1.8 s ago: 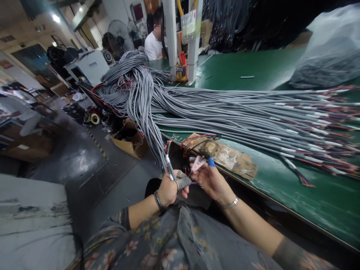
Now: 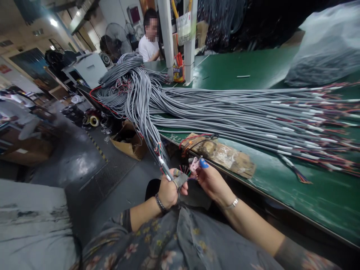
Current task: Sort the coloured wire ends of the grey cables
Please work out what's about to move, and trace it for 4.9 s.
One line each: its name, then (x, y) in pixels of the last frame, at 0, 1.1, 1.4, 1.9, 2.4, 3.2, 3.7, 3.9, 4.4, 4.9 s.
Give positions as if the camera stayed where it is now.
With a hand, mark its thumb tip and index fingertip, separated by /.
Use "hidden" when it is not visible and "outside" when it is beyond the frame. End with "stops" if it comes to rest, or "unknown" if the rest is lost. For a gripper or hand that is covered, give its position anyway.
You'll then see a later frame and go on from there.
bunch of grey cables with coloured wire ends: (168, 172) (177, 178) (173, 176) (174, 178) (166, 173) (173, 165) (175, 164) (174, 164) (173, 174) (169, 170)
left hand: (188, 173)/(182, 178) (198, 189)/(188, 191) (192, 182)/(186, 188) (194, 185)/(188, 190) (186, 176)/(182, 184) (193, 176)/(188, 180) (194, 177)/(188, 181) (194, 177)/(188, 181) (193, 185)/(185, 189) (189, 177)/(182, 184)
right hand: (201, 159)/(194, 166) (187, 181)/(190, 184) (191, 181)/(190, 182) (186, 178)/(190, 183) (188, 176)/(190, 181) (205, 158)/(192, 168) (204, 157)/(194, 165) (205, 157)/(194, 165) (189, 180)/(189, 181) (194, 177)/(194, 181)

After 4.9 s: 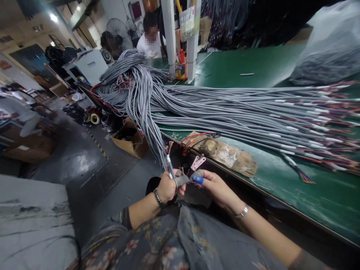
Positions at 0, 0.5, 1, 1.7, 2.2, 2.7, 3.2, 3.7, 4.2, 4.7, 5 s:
bunch of grey cables with coloured wire ends: (170, 168) (173, 159) (170, 169) (172, 176) (172, 175) (172, 174) (168, 171) (169, 165) (169, 165) (168, 168) (167, 169)
left hand: (190, 175)/(183, 182) (193, 170)/(184, 174) (191, 176)/(184, 182) (194, 182)/(186, 188) (193, 181)/(186, 187) (192, 179)/(185, 186) (188, 175)/(183, 183) (191, 170)/(184, 176) (191, 171)/(183, 177) (190, 173)/(182, 179) (188, 169)/(183, 176)
right hand: (195, 175)/(195, 180) (204, 155)/(193, 162) (204, 162)/(194, 173) (192, 177)/(191, 179) (190, 175)/(192, 178) (189, 177)/(190, 179) (191, 176)/(192, 181) (200, 158)/(195, 168) (206, 156)/(194, 165) (208, 154)/(194, 163) (202, 157)/(195, 163)

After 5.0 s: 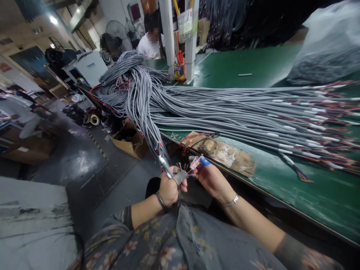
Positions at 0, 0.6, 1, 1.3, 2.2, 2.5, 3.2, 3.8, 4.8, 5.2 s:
bunch of grey cables with coloured wire ends: (166, 169) (168, 165) (169, 173) (176, 174) (165, 170) (164, 170) (169, 166) (167, 171) stops
left hand: (188, 169)/(182, 176) (189, 168)/(183, 176) (190, 177)/(184, 184) (195, 181)/(187, 185) (184, 171)/(181, 178) (183, 172)/(180, 177) (191, 172)/(188, 177) (189, 174)/(186, 180) stops
right hand: (201, 157)/(194, 163) (202, 158)/(193, 161) (190, 174)/(190, 176) (191, 174)/(190, 177) (186, 177)/(190, 180) (191, 177)/(193, 178) (203, 156)/(193, 166) (202, 156)/(193, 163) (204, 160)/(193, 167) (189, 176)/(192, 179)

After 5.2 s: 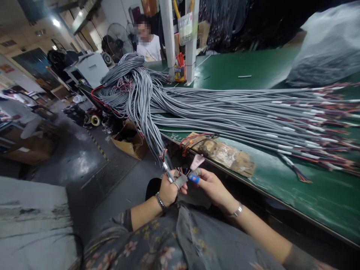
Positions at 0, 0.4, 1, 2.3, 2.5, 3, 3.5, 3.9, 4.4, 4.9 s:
right hand: (189, 177)/(192, 180) (189, 176)/(192, 179) (203, 157)/(194, 162) (205, 156)/(195, 162) (203, 157)/(194, 163) (203, 159)/(197, 167) (202, 157)/(195, 159) (196, 171)/(190, 175) (187, 185)/(188, 185) (201, 157)/(193, 163)

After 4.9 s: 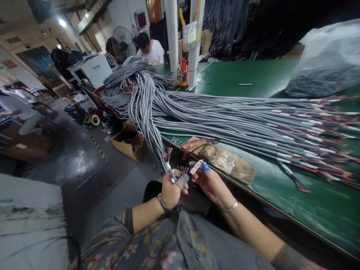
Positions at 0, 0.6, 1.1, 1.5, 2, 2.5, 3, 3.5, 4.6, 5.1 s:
bunch of grey cables with coloured wire ends: (170, 173) (171, 172) (170, 174) (173, 177) (193, 196) (171, 195) (173, 177) (172, 176) (168, 172) (173, 177)
left hand: (189, 173)/(184, 181) (191, 175)/(184, 181) (189, 177)/(183, 182) (189, 178)/(191, 182) (198, 199)/(196, 187) (176, 190)/(183, 186) (187, 182)/(191, 180) (188, 179)/(189, 191) (184, 179)/(181, 186) (190, 184)/(185, 190)
right hand: (202, 162)/(193, 167) (204, 161)/(194, 167) (208, 161)/(193, 167) (206, 173)/(201, 176) (195, 201)/(196, 197) (208, 198)/(202, 192) (183, 198)/(181, 203) (189, 190)/(189, 195) (184, 177)/(188, 184) (209, 173)/(201, 185)

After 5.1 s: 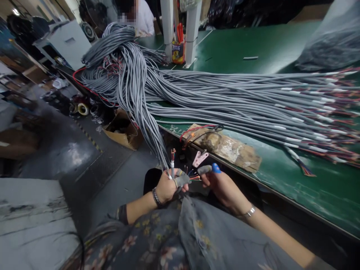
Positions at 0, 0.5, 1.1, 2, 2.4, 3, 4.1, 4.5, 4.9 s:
bunch of grey cables with coloured wire ends: (172, 170) (177, 162) (176, 166) (177, 162) stops
right hand: (211, 164)/(202, 175) (205, 152)/(196, 162) (207, 150)/(195, 161) (205, 154)/(195, 161) (206, 151)/(195, 160) (205, 152)/(196, 161) (207, 153)/(196, 160) (210, 152)/(193, 160) (209, 150)/(194, 157)

